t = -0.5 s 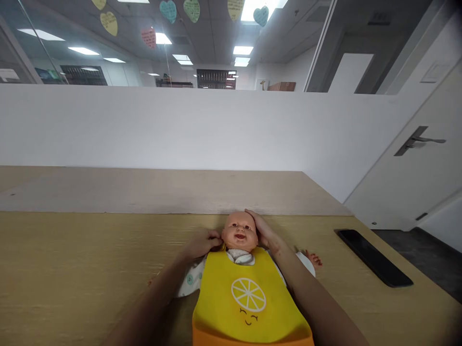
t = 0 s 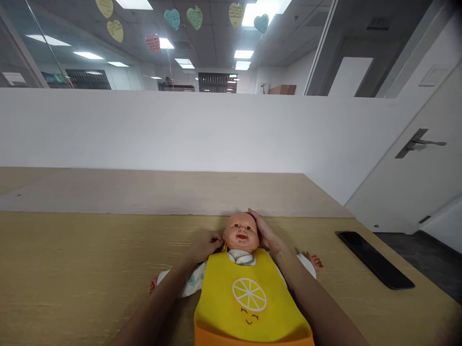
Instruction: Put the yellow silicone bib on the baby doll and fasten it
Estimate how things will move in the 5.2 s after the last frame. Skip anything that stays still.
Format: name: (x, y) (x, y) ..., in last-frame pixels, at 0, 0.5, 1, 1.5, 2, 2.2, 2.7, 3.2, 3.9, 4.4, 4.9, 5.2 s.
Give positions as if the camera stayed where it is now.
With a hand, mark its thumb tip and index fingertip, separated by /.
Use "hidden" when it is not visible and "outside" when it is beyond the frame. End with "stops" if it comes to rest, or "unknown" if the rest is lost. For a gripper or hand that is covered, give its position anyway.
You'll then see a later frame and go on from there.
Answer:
baby doll in white pajamas: (243, 258) (242, 258) (242, 258) (242, 258) (242, 258) (242, 258) (242, 258) (242, 258) outside hidden hidden hidden
yellow silicone bib with orange pocket: (250, 301) (250, 301) (247, 300) (246, 300) (246, 301) (247, 301) (247, 303) (249, 302) outside hidden hidden hidden
left hand: (222, 243)/(222, 249) (221, 243)/(223, 249) (220, 245)/(221, 252) (222, 245)/(220, 253) (221, 245)/(220, 253) (221, 245)/(219, 251) (230, 248)/(227, 254) (236, 261)/(234, 257) outside unknown
right hand: (246, 210)/(238, 218) (262, 225)/(258, 226) (261, 242)/(258, 246) (262, 243)/(259, 247) (261, 242)/(259, 248) (261, 242)/(258, 247) (258, 257)/(252, 255) (257, 264)/(250, 254) outside unknown

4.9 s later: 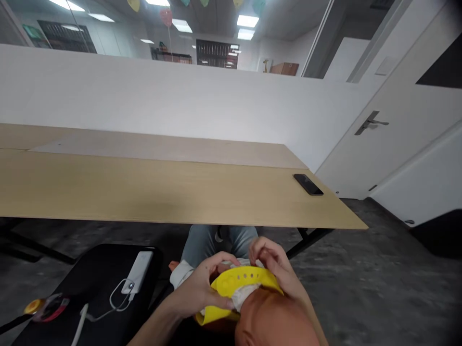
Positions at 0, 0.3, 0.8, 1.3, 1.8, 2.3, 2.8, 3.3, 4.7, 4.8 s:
yellow silicone bib with orange pocket: (227, 287) (221, 292) (223, 299) (225, 301) (226, 299) (225, 299) (224, 298) (222, 296) stops
left hand: (237, 318)/(238, 269) (233, 302)/(227, 278) (240, 287)/(222, 279) (239, 286)/(226, 282) (241, 282)/(233, 287) (239, 277)/(231, 285) (236, 277)/(229, 284) (234, 277)/(231, 283) (227, 283)/(228, 285) (226, 283)/(229, 283)
right hand: (268, 260)/(258, 264) (244, 271)/(243, 275) (236, 284)/(242, 284) (232, 268)/(241, 284) (238, 273)/(246, 288) (232, 281)/(240, 287) (234, 275)/(240, 287) (236, 268)/(244, 282) (236, 267)/(240, 278) (236, 265)/(239, 275)

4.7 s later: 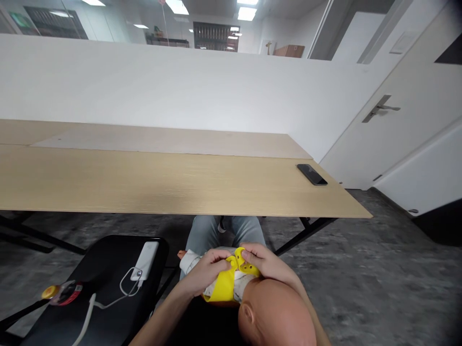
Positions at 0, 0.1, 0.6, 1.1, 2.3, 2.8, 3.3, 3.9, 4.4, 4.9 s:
baby doll in white pajamas: (246, 288) (246, 289) (244, 288) (244, 282) (242, 238) (242, 174) (237, 167) stops
yellow silicone bib with orange pocket: (226, 281) (225, 281) (220, 288) (228, 276) (201, 248) (239, 196) (236, 179) stops
left hand: (231, 269)/(233, 271) (231, 269)/(234, 269) (217, 294)/(223, 284) (230, 285)/(238, 267) (217, 224)/(221, 211) (229, 171)/(235, 171) (230, 160)/(233, 159) (228, 166)/(229, 167) (228, 166)/(227, 168) (228, 159)/(223, 159)
right hand: (240, 254)/(244, 264) (240, 252)/(243, 261) (243, 245)/(245, 243) (256, 241)/(254, 243) unknown

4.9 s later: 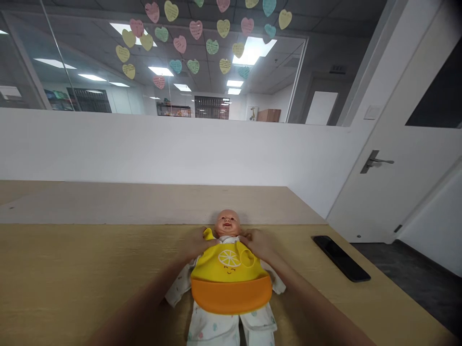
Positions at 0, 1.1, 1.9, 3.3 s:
right hand: (241, 237)/(242, 241) (253, 218)/(250, 214) (241, 236)/(243, 236) (243, 227)/(248, 241)

